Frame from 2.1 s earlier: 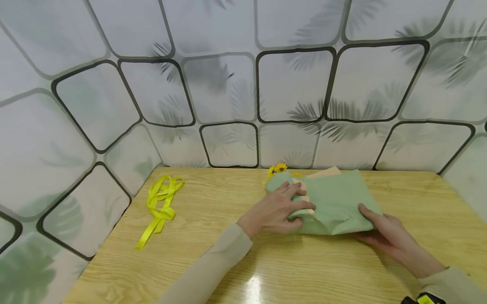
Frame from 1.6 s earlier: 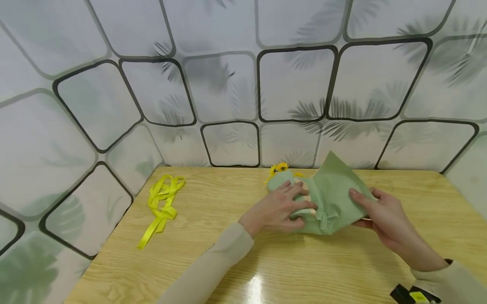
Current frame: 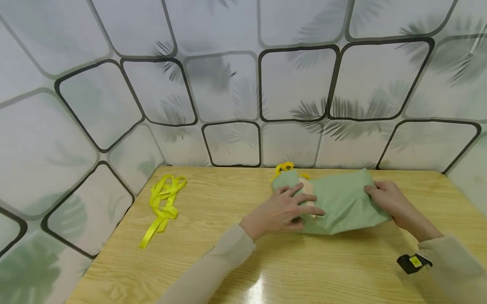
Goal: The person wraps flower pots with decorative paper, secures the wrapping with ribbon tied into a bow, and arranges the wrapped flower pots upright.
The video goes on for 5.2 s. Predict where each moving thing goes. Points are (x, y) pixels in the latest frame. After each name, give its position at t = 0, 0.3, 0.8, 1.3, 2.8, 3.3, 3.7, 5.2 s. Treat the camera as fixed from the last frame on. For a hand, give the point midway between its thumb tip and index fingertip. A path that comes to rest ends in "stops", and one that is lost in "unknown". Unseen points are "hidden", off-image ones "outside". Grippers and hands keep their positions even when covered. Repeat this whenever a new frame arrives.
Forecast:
green and peach wrapping paper: (333, 203) (332, 204) (329, 198) (318, 198) (295, 200) (297, 190) (299, 199) (294, 200)
pot of yellow sunflowers: (285, 169) (288, 168) (287, 167) (283, 167) (285, 164) (285, 164) (285, 164) (296, 162)
left hand: (313, 217) (314, 219) (312, 217) (306, 210) (285, 189) (285, 197) stops
right hand: (361, 189) (357, 197) (344, 178) (318, 175) (291, 185) (296, 183) (303, 195) (299, 203)

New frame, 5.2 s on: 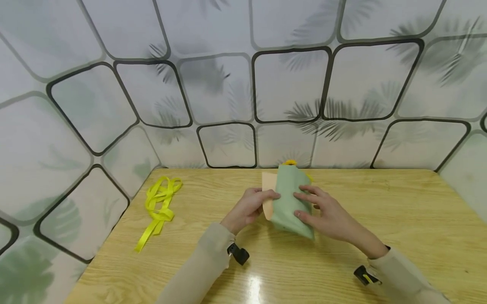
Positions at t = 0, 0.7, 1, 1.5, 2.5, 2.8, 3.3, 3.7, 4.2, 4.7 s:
left hand: (279, 194) (277, 204) (271, 199) (283, 214) (284, 216) (283, 215) (286, 215) (286, 212) (288, 207) (288, 207)
right hand: (294, 203) (294, 205) (292, 207) (293, 206) (295, 211) (295, 213) (296, 213) (298, 212) (297, 212) (294, 209)

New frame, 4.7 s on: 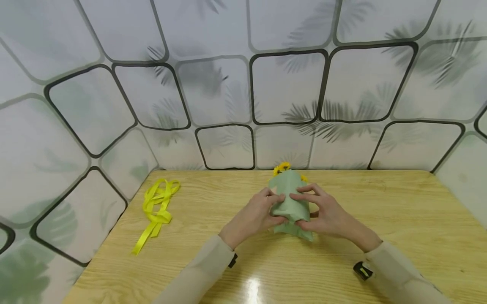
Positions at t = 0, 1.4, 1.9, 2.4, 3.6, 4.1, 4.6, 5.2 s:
green and peach wrapping paper: (291, 205) (286, 211) (284, 211) (284, 214) (281, 210) stops
pot of yellow sunflowers: (282, 168) (278, 172) (275, 174) stops
yellow ribbon: (157, 209) (157, 209) (157, 209) (157, 209) (157, 209) (157, 209) (163, 201) (188, 193)
left hand: (286, 208) (281, 218) (280, 221) (275, 223) (275, 222) (205, 203) (172, 202) (186, 184)
right hand: (293, 209) (289, 220) (286, 219) (283, 219) (277, 222) stops

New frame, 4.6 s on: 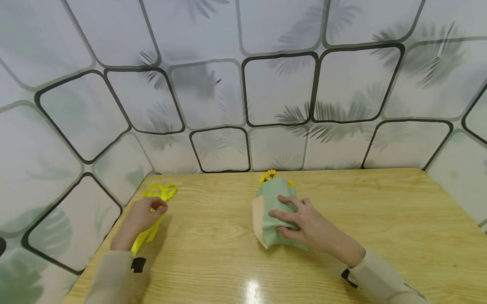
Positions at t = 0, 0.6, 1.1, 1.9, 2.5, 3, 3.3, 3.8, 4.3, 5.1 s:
green and peach wrapping paper: (275, 210) (274, 210) (275, 210) (274, 210) (275, 209) (275, 209) (276, 209) (276, 209) (277, 210) (285, 213)
yellow ribbon: (157, 205) (182, 197) (183, 197) (165, 197) (203, 197) (189, 197) (209, 193) stops
left hand: (168, 206) (181, 187) (153, 226) (110, 134) (216, 163) (251, 151) (281, 158) (262, 186) (270, 230) (276, 227)
right hand: (273, 222) (273, 222) (273, 221) (273, 220) (272, 222) (273, 222) (273, 222) (273, 222) (273, 221) (291, 213)

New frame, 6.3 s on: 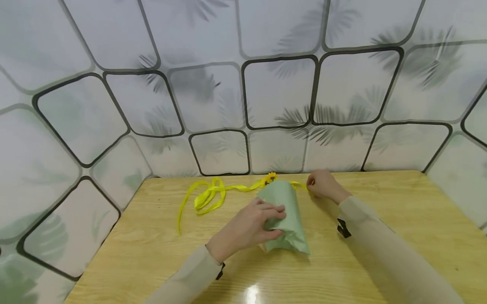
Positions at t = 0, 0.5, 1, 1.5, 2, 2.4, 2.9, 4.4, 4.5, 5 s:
green and peach wrapping paper: (286, 215) (286, 216) (286, 215) (286, 215) (285, 215) (283, 215) (276, 214) stops
yellow ribbon: (212, 193) (251, 188) (253, 187) (299, 187) (304, 187) (310, 187) (310, 187) (229, 195) (230, 195) (227, 191)
left hand: (284, 225) (284, 224) (284, 224) (285, 224) (284, 224) (282, 225) (265, 207) (177, 182) (195, 185) (211, 183)
right hand: (308, 184) (368, 160) (347, 183) (332, 194) unknown

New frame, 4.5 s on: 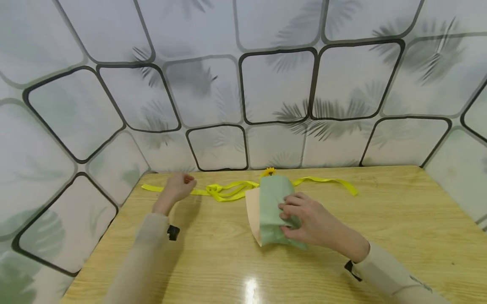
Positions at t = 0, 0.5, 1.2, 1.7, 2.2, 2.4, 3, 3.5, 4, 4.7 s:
green and peach wrapping paper: (272, 210) (272, 210) (272, 210) (272, 210) (273, 210) (272, 211) (273, 210) (277, 210) (282, 212) (284, 211)
yellow ribbon: (228, 191) (225, 187) (215, 199) (210, 194) (213, 210) (206, 206) (217, 210) (213, 204) (211, 203) (230, 204)
left hand: (193, 181) (208, 179) (205, 188) (204, 185) (221, 200) (221, 188) (249, 178) (275, 226) (274, 225) (280, 221)
right hand: (282, 224) (282, 224) (281, 224) (282, 224) (283, 224) (282, 224) (282, 225) (284, 224) (313, 183) (391, 192)

